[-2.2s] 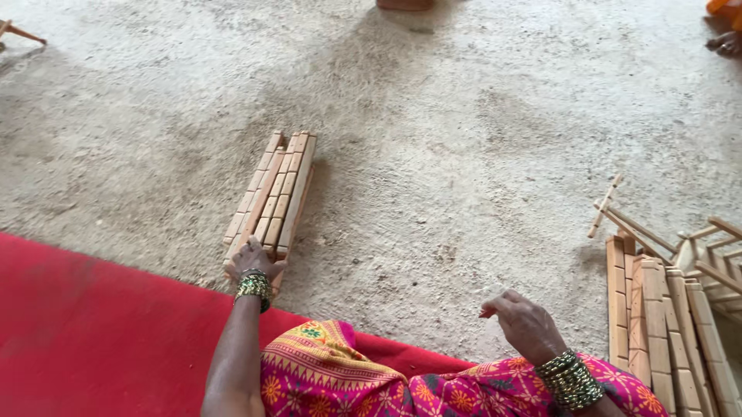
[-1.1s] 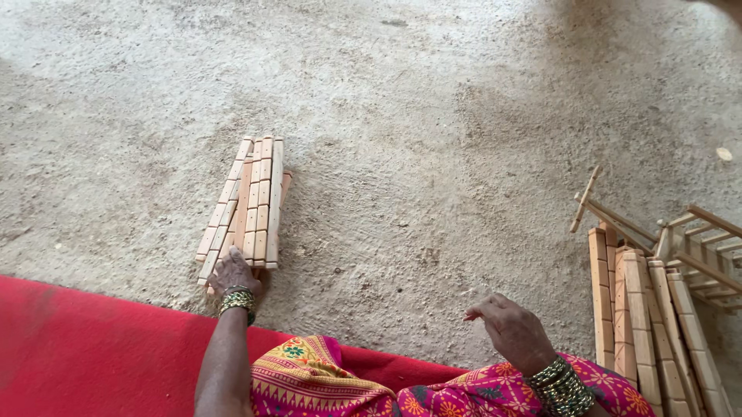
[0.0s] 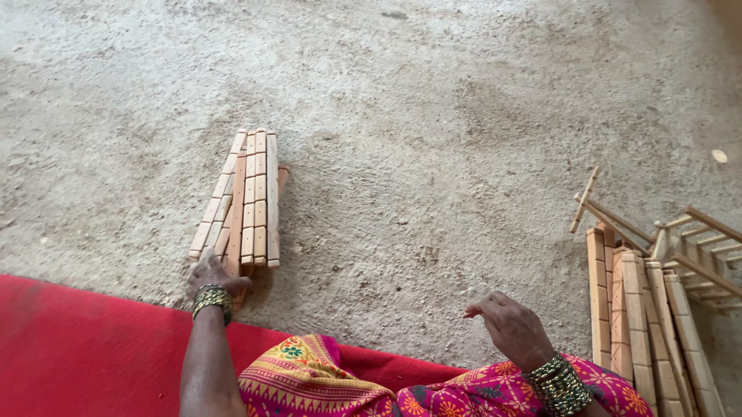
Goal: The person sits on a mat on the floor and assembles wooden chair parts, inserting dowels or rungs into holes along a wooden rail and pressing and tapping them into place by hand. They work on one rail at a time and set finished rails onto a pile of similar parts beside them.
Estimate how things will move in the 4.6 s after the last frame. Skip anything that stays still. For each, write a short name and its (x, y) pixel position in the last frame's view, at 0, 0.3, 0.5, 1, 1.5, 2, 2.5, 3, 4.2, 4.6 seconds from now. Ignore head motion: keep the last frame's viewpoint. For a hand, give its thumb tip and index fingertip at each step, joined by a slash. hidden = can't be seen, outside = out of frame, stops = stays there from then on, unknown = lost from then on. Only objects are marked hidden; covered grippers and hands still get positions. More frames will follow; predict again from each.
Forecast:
bundle of grooved wooden rails: (249, 208) (248, 209) (249, 214) (249, 217) (252, 221) (250, 222) (245, 277) (244, 288) stops
grooved wooden rail: (217, 193) (217, 192) (219, 193) (219, 193) (219, 193) (219, 193) (219, 193) (219, 193) (198, 239) (194, 297)
left hand: (252, 282)/(207, 246) (253, 286)/(213, 253) (255, 290)/(220, 262) (260, 295)/(223, 263) (261, 301)/(219, 259) (253, 302)/(220, 253) (257, 355)/(213, 315) (222, 281)/(196, 265) (189, 303)/(188, 301) (195, 344)/(187, 363)

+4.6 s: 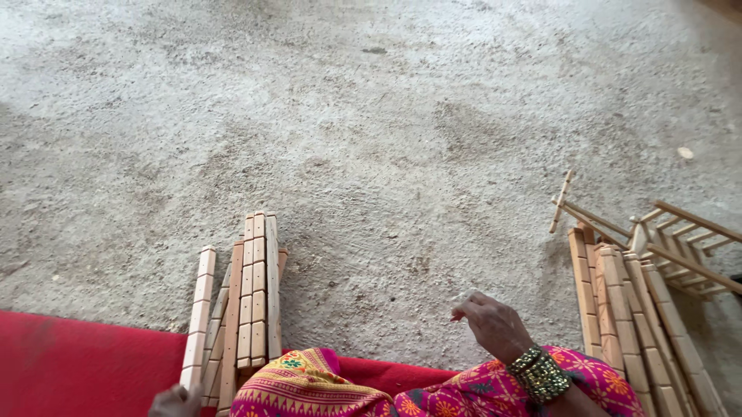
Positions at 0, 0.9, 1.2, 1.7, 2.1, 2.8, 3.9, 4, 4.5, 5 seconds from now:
grooved wooden rail: (198, 324) (254, 245) (382, 271) (421, 269) (426, 266) (435, 271) (395, 276) (420, 278) (472, 299) (466, 291)
small reddish-brown sandpaper piece: (456, 319) (452, 304) (450, 291) (452, 257) (448, 247) (450, 232) (393, 324) (415, 273) (503, 224) (506, 231)
left hand: (200, 373)/(192, 393) (271, 298)/(268, 301) (387, 316)/(382, 302) (423, 317)/(411, 301) (413, 293)/(416, 294) (394, 296)/(421, 299) (381, 296)/(396, 310) (415, 314)/(415, 307) (429, 336)/(440, 344) (437, 335)/(439, 339)
right hand: (466, 311)/(458, 315) (461, 301)/(459, 300) (465, 291)/(464, 288) (464, 271)/(455, 255) (461, 259)/(451, 245) (463, 245)/(453, 235) (408, 322)/(404, 318) (426, 281)/(428, 281) (508, 232)/(505, 222) (514, 242)/(511, 221)

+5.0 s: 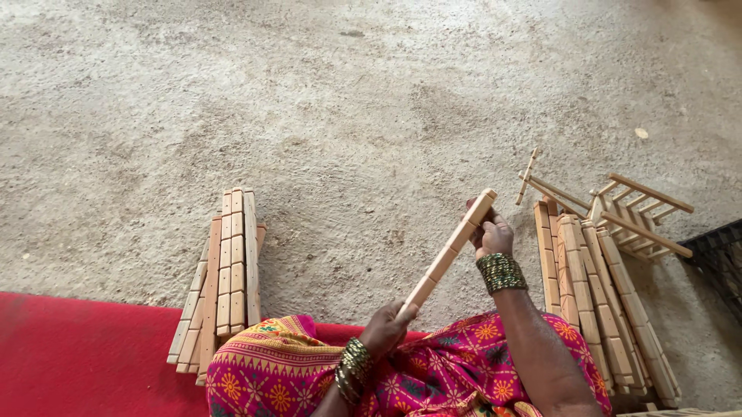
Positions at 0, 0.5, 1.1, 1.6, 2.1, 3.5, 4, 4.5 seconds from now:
grooved wooden rail: (441, 265) (394, 250) (405, 256) (398, 253) (383, 251) (370, 254) (374, 254) (417, 272)
small reddish-brown sandpaper piece: (479, 208) (379, 262) (409, 231) (393, 239) (369, 290) (362, 302) (359, 309) (443, 210)
left hand: (413, 308)/(416, 313) (353, 276)/(385, 299) (362, 277)/(396, 301) (374, 282)/(393, 299) (360, 280)/(383, 294) (358, 290)/(376, 302) (340, 282)/(374, 297) (384, 299)/(393, 317)
right hand: (486, 219)/(483, 200) (388, 269)/(384, 263) (417, 238)/(414, 236) (403, 248)/(404, 246) (376, 295)/(379, 295) (377, 307)/(362, 298) (376, 300)/(364, 296) (448, 218)/(441, 207)

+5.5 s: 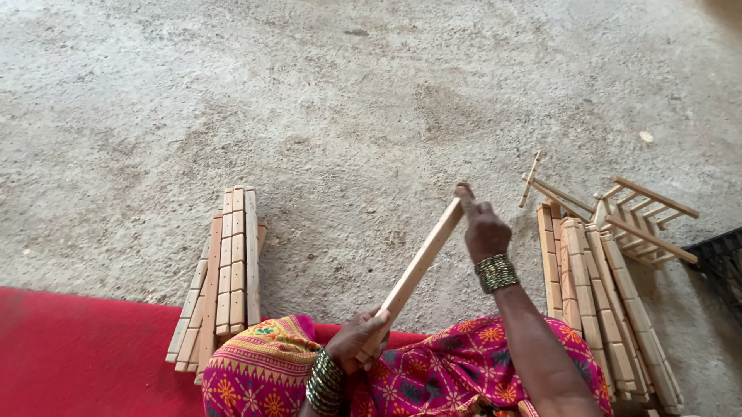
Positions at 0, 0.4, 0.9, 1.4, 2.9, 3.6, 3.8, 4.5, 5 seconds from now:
grooved wooden rail: (412, 278) (416, 278) (381, 259) (370, 253) (406, 264) (382, 233) (414, 253) (395, 276) (389, 274)
small reddish-brown sandpaper piece: (464, 190) (470, 188) (366, 304) (359, 321) (407, 234) (387, 254) (416, 228) (391, 265) (383, 269)
left hand: (387, 310)/(397, 313) (389, 315)/(399, 314) (374, 296)/(377, 299) (334, 292)/(361, 316) (389, 303)/(394, 299) (381, 266)/(391, 272) (403, 291)/(410, 285) (380, 282)/(400, 294) (378, 280)/(393, 288)
right hand: (469, 204)/(461, 184) (480, 210)/(472, 183) (375, 310)/(371, 305) (371, 328)/(357, 322) (417, 238)/(412, 232) (394, 275)/(389, 254) (421, 249)/(417, 230) (397, 275)/(394, 263) (394, 281)/(386, 277)

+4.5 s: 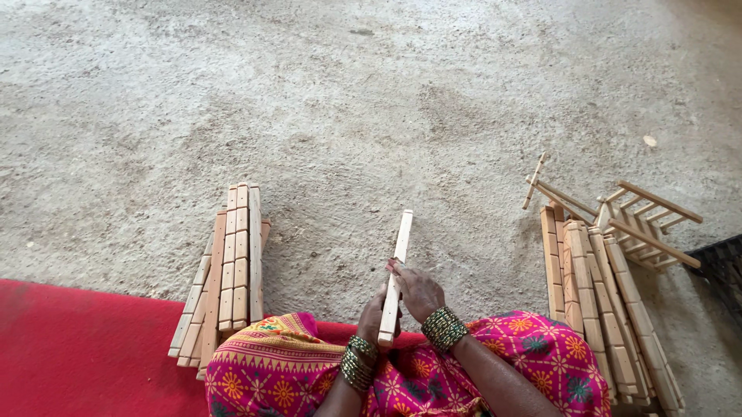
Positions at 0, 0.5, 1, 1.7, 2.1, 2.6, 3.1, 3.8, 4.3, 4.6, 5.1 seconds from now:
grooved wooden rail: (397, 276) (390, 274) (385, 275) (386, 277) (391, 283) (393, 287) (387, 284) (370, 272) (315, 270) (348, 266) (404, 278)
small reddish-brown sandpaper piece: (393, 265) (385, 268) (384, 255) (386, 275) (386, 236) (385, 221) (391, 246) (377, 295) (357, 316) (364, 305) (408, 256)
left hand: (381, 282)/(401, 294) (379, 280)/(394, 288) (374, 285)/(392, 299) (386, 291)/(398, 300) (383, 293)/(403, 310) (389, 297)/(401, 302) (386, 295)/(399, 299) (362, 281)/(379, 290) (341, 286)/(357, 287) (347, 282)/(361, 282) (401, 299)/(404, 290)
right hand: (399, 275)/(395, 263) (396, 280)/(388, 277) (388, 261)/(384, 259) (389, 278)/(383, 274) (383, 234)/(376, 228) (380, 218)/(379, 217) (393, 247)/(389, 249) (383, 316)/(380, 299) (372, 334)/(363, 319) (374, 326)/(368, 311) (411, 276)/(409, 265)

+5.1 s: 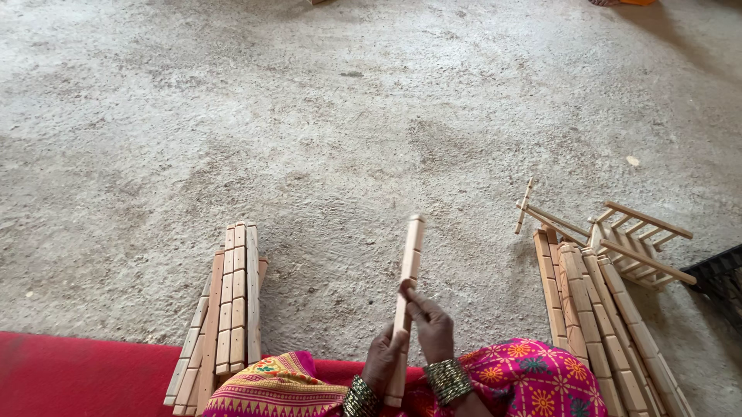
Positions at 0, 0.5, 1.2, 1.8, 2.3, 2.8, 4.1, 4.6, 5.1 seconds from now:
grooved wooden rail: (405, 308) (403, 304) (418, 312) (386, 300) (417, 304) (426, 309) (363, 304) stops
small reddish-brown sandpaper piece: (407, 286) (400, 292) (447, 233) (395, 286) (443, 267) (465, 249) (380, 324) (381, 316) (385, 317)
left hand: (403, 331)/(405, 321) (406, 339)/(398, 310) (410, 351)/(414, 322) (389, 322)/(383, 303) (408, 339)/(406, 316) (413, 347)/(421, 331) (379, 324)/(372, 316) (386, 329)/(380, 316) (384, 329)/(379, 315)
right hand: (411, 307)/(409, 295) (408, 306)/(406, 292) (450, 250)/(449, 245) (397, 297)/(392, 285) (441, 274)/(442, 261) (460, 261)/(471, 236) (385, 328)/(384, 327) (382, 314)/(380, 307) (383, 314)/(383, 302)

